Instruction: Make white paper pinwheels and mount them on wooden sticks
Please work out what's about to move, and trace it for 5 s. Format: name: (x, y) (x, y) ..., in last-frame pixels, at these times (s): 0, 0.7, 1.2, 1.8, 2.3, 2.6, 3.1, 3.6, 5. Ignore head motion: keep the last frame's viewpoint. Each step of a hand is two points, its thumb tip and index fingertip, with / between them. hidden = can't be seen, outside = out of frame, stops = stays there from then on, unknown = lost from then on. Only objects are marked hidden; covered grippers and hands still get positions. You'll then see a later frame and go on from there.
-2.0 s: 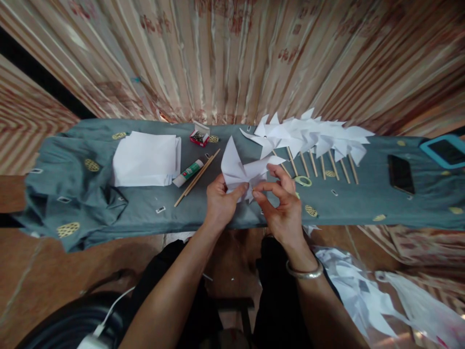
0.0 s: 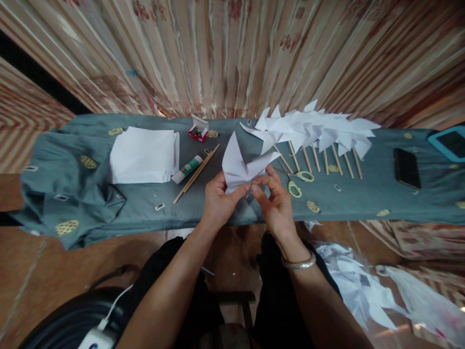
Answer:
right hand: (252, 186)/(250, 186) (250, 186)/(256, 180) (249, 186)/(270, 161) (250, 186)/(268, 162) (251, 185)/(266, 163) (249, 185)/(264, 165) (249, 186)/(261, 166) (249, 186)/(258, 170) (248, 188)/(254, 178)

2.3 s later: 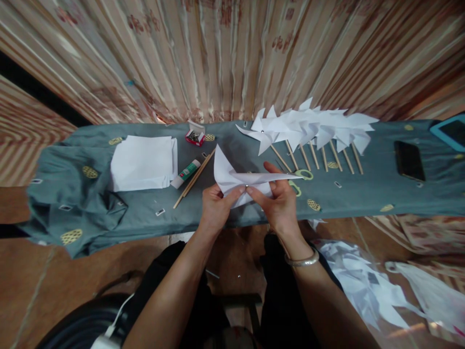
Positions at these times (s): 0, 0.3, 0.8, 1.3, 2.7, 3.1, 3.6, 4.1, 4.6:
white paper pinwheel: (243, 182) (243, 182) (242, 184) (242, 184) (242, 185) (242, 188) (247, 187) (249, 200) (251, 204)
wooden stick: (197, 175) (197, 175) (197, 175) (197, 175) (197, 175) (197, 175) (197, 175) (197, 175) (201, 166)
left hand: (248, 189)/(242, 184) (247, 187)/(242, 184) (246, 188)/(241, 185) (246, 188)/(241, 185) (245, 191)/(240, 186) (245, 194)/(241, 191) (247, 196)/(243, 192) (189, 150)/(191, 146) (202, 171)/(208, 169)
right hand: (247, 187)/(263, 164) (246, 187)/(260, 166) (246, 188)/(257, 167) (246, 188)/(255, 171) (245, 190)/(251, 180) (244, 192)/(249, 181) (248, 190)/(254, 183) (255, 201)/(257, 195) (257, 204)/(260, 201)

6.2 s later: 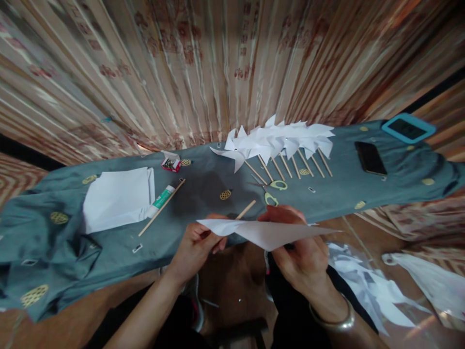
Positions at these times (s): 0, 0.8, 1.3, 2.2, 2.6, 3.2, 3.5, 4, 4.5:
white paper pinwheel: (251, 231) (253, 234) (255, 235) (255, 238) (255, 239) (255, 239) (255, 231) (246, 213) (221, 227)
wooden stick: (235, 220) (247, 218) (252, 217) (253, 220) (254, 221) (254, 221) (255, 219) hidden hidden
left hand: (233, 228)/(232, 233) (236, 238)/(225, 251) (236, 235)/(222, 258) (236, 234)/(223, 258) (234, 235)/(231, 255) (237, 234)/(226, 257) (233, 239)/(230, 255) (233, 232)/(234, 234) (220, 256)/(218, 247)
right hand: (266, 230)/(265, 211) (268, 231)/(266, 213) (272, 231)/(266, 213) (271, 236)/(265, 218) (269, 236)/(265, 219) (269, 235)/(265, 218) (270, 229)/(267, 212) (253, 213)/(255, 203) (230, 222)/(224, 213)

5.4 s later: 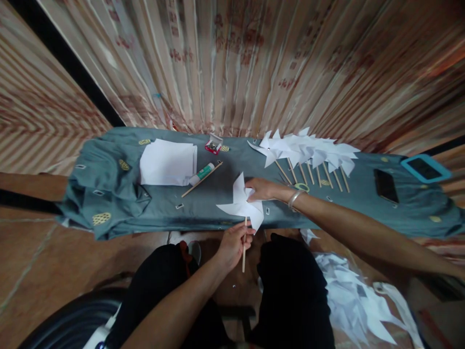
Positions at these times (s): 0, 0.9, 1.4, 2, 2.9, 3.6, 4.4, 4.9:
white paper pinwheel: (242, 205) (243, 203) (244, 208) (246, 208) (244, 210) (244, 207) (254, 199) (247, 157)
wooden stick: (245, 242) (243, 241) (245, 241) (245, 241) (246, 239) (244, 239) (251, 236) (246, 193)
small metal thumbtack: hidden hidden hidden hidden hidden hidden (258, 195) (248, 156)
left hand: (251, 227)/(252, 224) (253, 225)/(251, 223) (254, 224)/(252, 223) (254, 223)/(253, 222) (254, 222)/(253, 222) (252, 219)/(254, 222) (261, 218)/(261, 216) (256, 184)/(251, 180)
right hand: (251, 202)/(246, 198) (250, 201)/(246, 193) (220, 185)/(221, 169) (219, 189)/(222, 173) (217, 191)/(221, 175) (218, 191)/(221, 175) (256, 157)/(245, 153) (275, 175)/(263, 175)

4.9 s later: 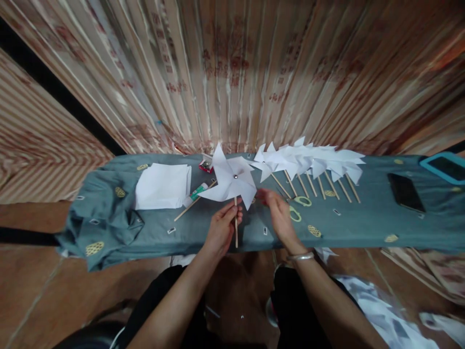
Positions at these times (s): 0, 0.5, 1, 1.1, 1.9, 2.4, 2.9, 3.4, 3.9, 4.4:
white paper pinwheel: (235, 177) (241, 163) (246, 159) (248, 161) (257, 169) (260, 172) (259, 171) (256, 169) (259, 171) (264, 174)
wooden stick: (236, 215) (243, 199) (246, 194) (246, 195) (250, 202) (249, 209) (248, 206) (247, 201) (249, 205) (251, 208)
small metal thumbtack: (235, 176) (241, 162) (247, 158) (248, 160) (256, 170) (261, 172) (258, 171) (255, 169) (259, 171) (264, 174)
left hand: (244, 206)/(242, 200) (249, 191)/(245, 188) (251, 198)/(245, 195) (251, 201)/(246, 197) (253, 208)/(248, 204) (254, 210)/(249, 205) (251, 209)/(248, 205) (249, 207)/(246, 203) (251, 209)/(249, 204) (253, 211)/(250, 207)
right hand: (267, 194)/(257, 192) (241, 215)/(244, 226) (248, 207)/(247, 211) (260, 196)/(257, 197) (260, 192)/(261, 189) (289, 179)/(289, 178) (280, 187)/(283, 180) (268, 193)/(268, 187) (259, 197)/(256, 205) (288, 184)/(290, 177)

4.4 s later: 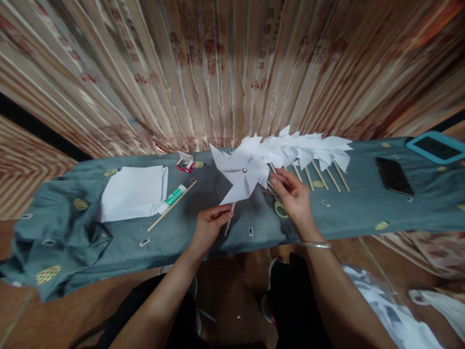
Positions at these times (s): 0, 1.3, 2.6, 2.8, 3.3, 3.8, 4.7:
right hand: (271, 179)/(274, 171) (246, 199)/(244, 203) (248, 197)/(246, 194) (243, 202)/(240, 200) (266, 184)/(268, 179) (255, 191)/(255, 187) (248, 200)/(245, 197)

